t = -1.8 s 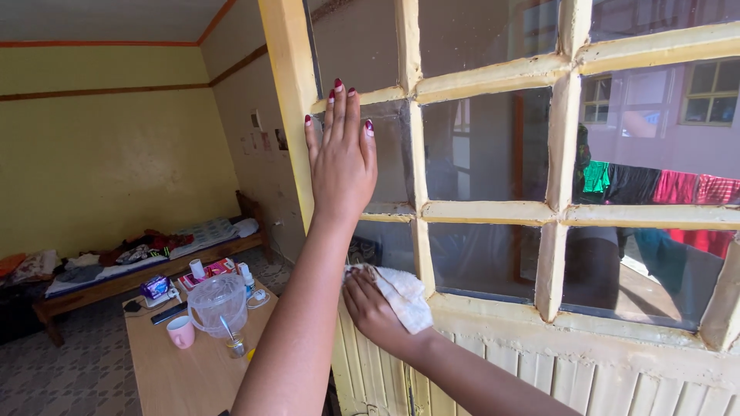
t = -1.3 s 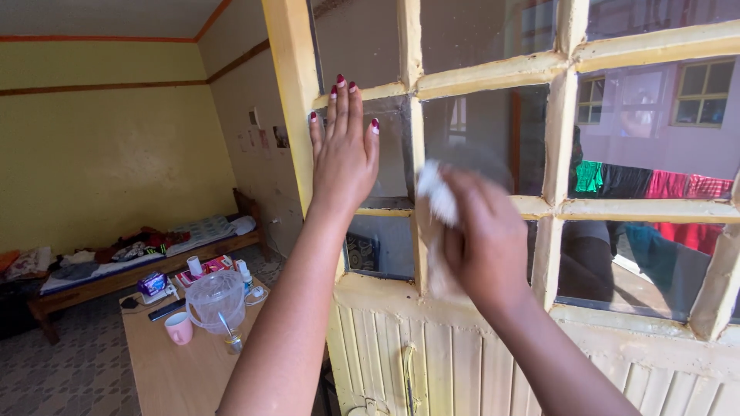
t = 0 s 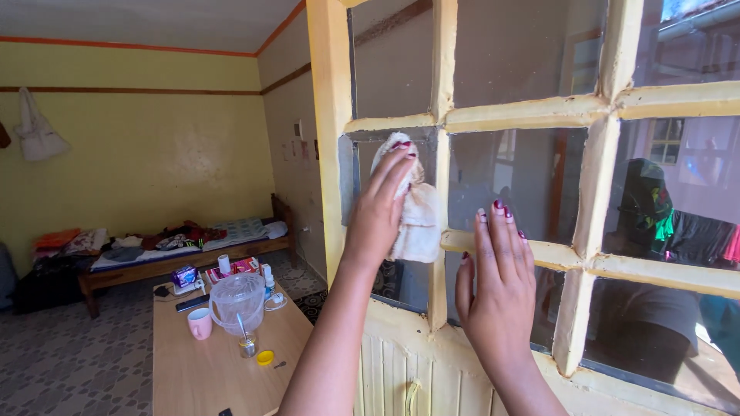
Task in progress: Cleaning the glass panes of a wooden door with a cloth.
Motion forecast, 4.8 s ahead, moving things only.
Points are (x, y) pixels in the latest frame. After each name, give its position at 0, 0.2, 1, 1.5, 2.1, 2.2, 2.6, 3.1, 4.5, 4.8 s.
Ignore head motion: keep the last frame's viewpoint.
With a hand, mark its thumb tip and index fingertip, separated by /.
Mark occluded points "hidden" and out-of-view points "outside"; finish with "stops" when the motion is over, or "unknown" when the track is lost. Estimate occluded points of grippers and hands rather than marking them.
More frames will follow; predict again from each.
cream cleaning cloth: (407, 202) (382, 208) (423, 204) (363, 202) (419, 238) (419, 239) (509, 212) (541, 43) (513, 99) (530, 67)
left hand: (402, 192)/(410, 156) (368, 196)/(370, 163) (431, 197)/(439, 165) (354, 195)/(355, 160) (431, 242)/(426, 210) (432, 241)/(425, 212) (474, 193)/(500, 153) (466, 197)/(453, 153) (459, 240)/(440, 192) (457, 241)/(433, 195)
right hand: (471, 258)/(481, 215) (469, 261)/(480, 217) (469, 261)/(484, 214) (468, 264)/(485, 214) (463, 270)/(471, 221) (464, 272)/(467, 223) (495, 249)/(519, 193) (516, 66)/(520, 1) (478, 142)/(463, 96) (506, 129)/(491, 73)

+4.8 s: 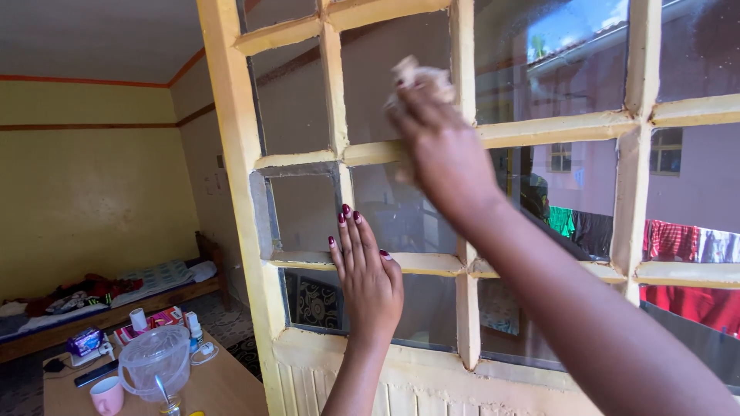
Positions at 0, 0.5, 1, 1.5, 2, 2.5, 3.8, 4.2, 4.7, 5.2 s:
cream cleaning cloth: (421, 102) (389, 65) (398, 114) (406, 59) (402, 138) (466, 108) (446, 130) (537, 97) (513, 51) (552, 98)
left hand: (382, 256)/(355, 216) (384, 255)/(355, 217) (384, 256)/(354, 220) (384, 256)/(354, 219) (382, 257)/(348, 223) (383, 257)/(346, 224) (379, 260)/(339, 227) (380, 260)/(339, 228) (378, 259)/(336, 228) (371, 262)/(322, 236)
right hand: (410, 154)/(391, 107) (367, 77)/(348, 41) (405, 133)/(380, 108) (368, 52)/(362, 32) (366, 161)/(354, 142) (423, 111)/(425, 79) (431, 166)/(410, 128) (541, 123)/(531, 75) (488, 66)/(483, 12) (548, 118)/(526, 93)

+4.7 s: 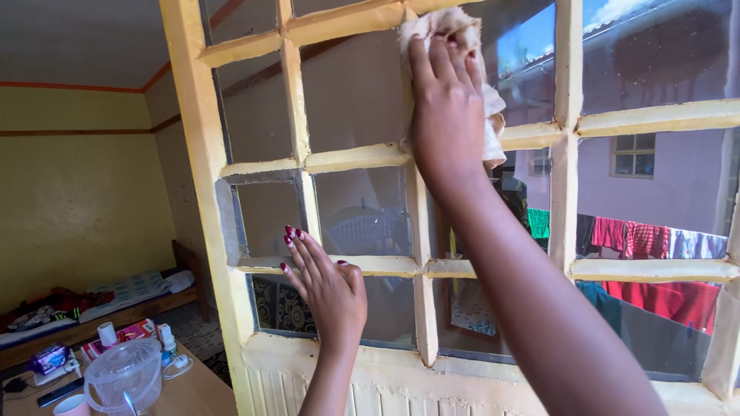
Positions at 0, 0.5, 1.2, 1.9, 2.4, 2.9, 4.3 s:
cream cleaning cloth: (453, 69) (491, 112) (468, 49) (550, 38) (506, 38) (516, 74) (419, 109)
left hand: (343, 264)/(300, 235) (335, 267)/(287, 243) (419, 227)/(376, 185) (481, 97)/(489, 36) (553, 62)/(542, 2) (523, 112)/(549, 59) (371, 149)/(342, 80)
right hand: (432, 83)/(424, 34) (489, 130)/(469, 107) (452, 70)/(449, 7) (519, 69)/(526, 18) (556, 90)/(627, 20) (597, 92)/(651, 31) (384, 159)/(400, 107)

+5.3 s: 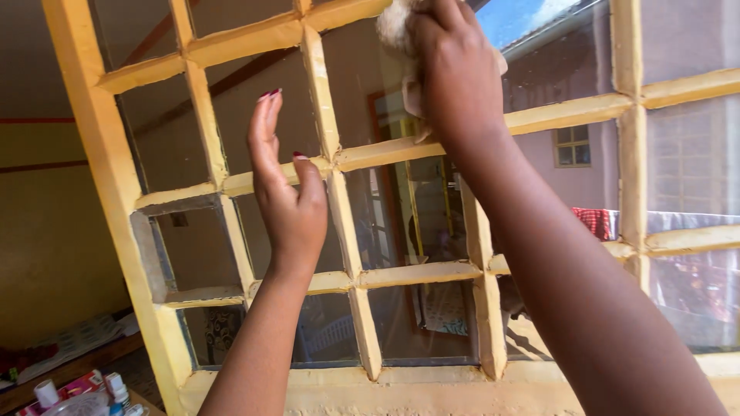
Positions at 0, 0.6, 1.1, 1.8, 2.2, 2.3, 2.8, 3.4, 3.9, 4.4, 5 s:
cream cleaning cloth: (428, 46) (394, 123) (313, 185) (294, 255) (320, 289) (316, 292) (407, 252) (587, 64) (554, 99) (590, 96) (513, 37)
left hand: (299, 159)/(269, 101) (288, 181)/(258, 116) (273, 197)/(248, 143) (294, 223)/(274, 214) (293, 230)/(283, 226) (273, 230)/(265, 228) (411, 211)/(397, 197) (491, 166)/(481, 113) (486, 161)/(456, 117) (478, 161)/(467, 115) (481, 170)/(459, 129)
right hand: (419, 75)/(407, 41) (381, 159)/(380, 116) (323, 209)/(307, 171) (330, 289)/(342, 238) (368, 302)/(362, 268) (375, 297)/(366, 271) (415, 327)/(426, 283) (547, 60)/outside (521, 124)/(500, 93) (580, 97)/(554, 68) (487, 30)/outside

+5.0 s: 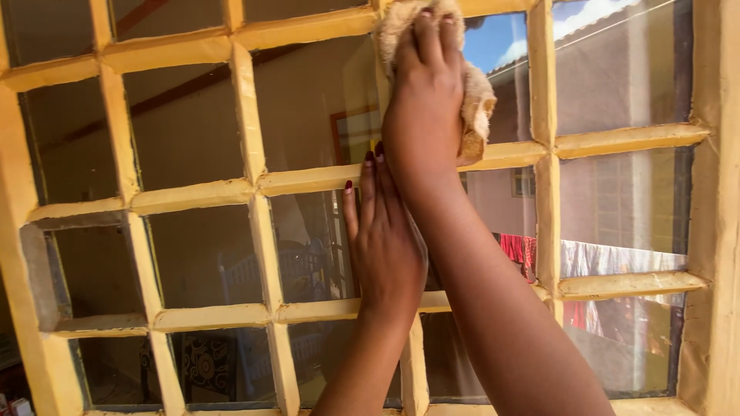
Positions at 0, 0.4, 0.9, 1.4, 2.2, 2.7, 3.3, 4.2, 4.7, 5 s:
cream cleaning cloth: (439, 69) (484, 75) (514, 99) (497, 145) (442, 94) (508, 78) (491, 149) (450, 61) (448, 65) (461, 130)
left hand: (407, 199)/(384, 156) (392, 199)/(373, 155) (445, 149)/(436, 94) (439, 117)/(458, 94) (425, 70)/(437, 40) (520, 41)/(537, 31) (485, 109)/(486, 116) (419, 153)/(390, 100) (424, 160)/(382, 103) (432, 149)/(370, 96)
right hand: (414, 60)/(414, 23) (467, 63)/(451, 26) (496, 95)/(505, 54) (454, 161)/(472, 109) (412, 97)/(412, 70) (487, 85)/(508, 43) (459, 178)/(481, 121) (407, 68)/(402, 25) (412, 58)/(403, 20) (439, 136)/(416, 99)

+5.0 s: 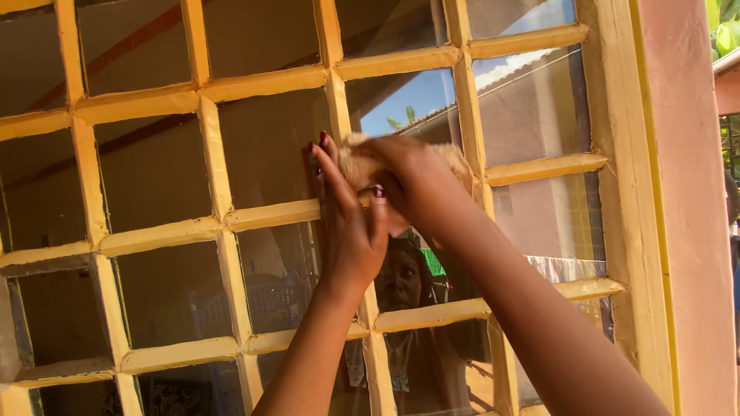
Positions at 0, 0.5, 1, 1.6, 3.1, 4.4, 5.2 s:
cream cleaning cloth: (399, 173) (485, 196) (458, 113) (464, 164) (588, 146) (557, 189) (591, 178)
left hand: (374, 193)/(316, 149) (369, 189)/(322, 147) (374, 195)/(335, 149) (374, 198)/(331, 154) (511, 137)/(480, 87) (490, 119)/(452, 79) (485, 127)/(446, 83)
right hand: (381, 180)/(357, 150) (453, 196)/(442, 165) (418, 103)/(419, 75) (432, 182)/(423, 143) (569, 156)/(563, 113) (496, 168)/(506, 144) (555, 155)/(563, 138)

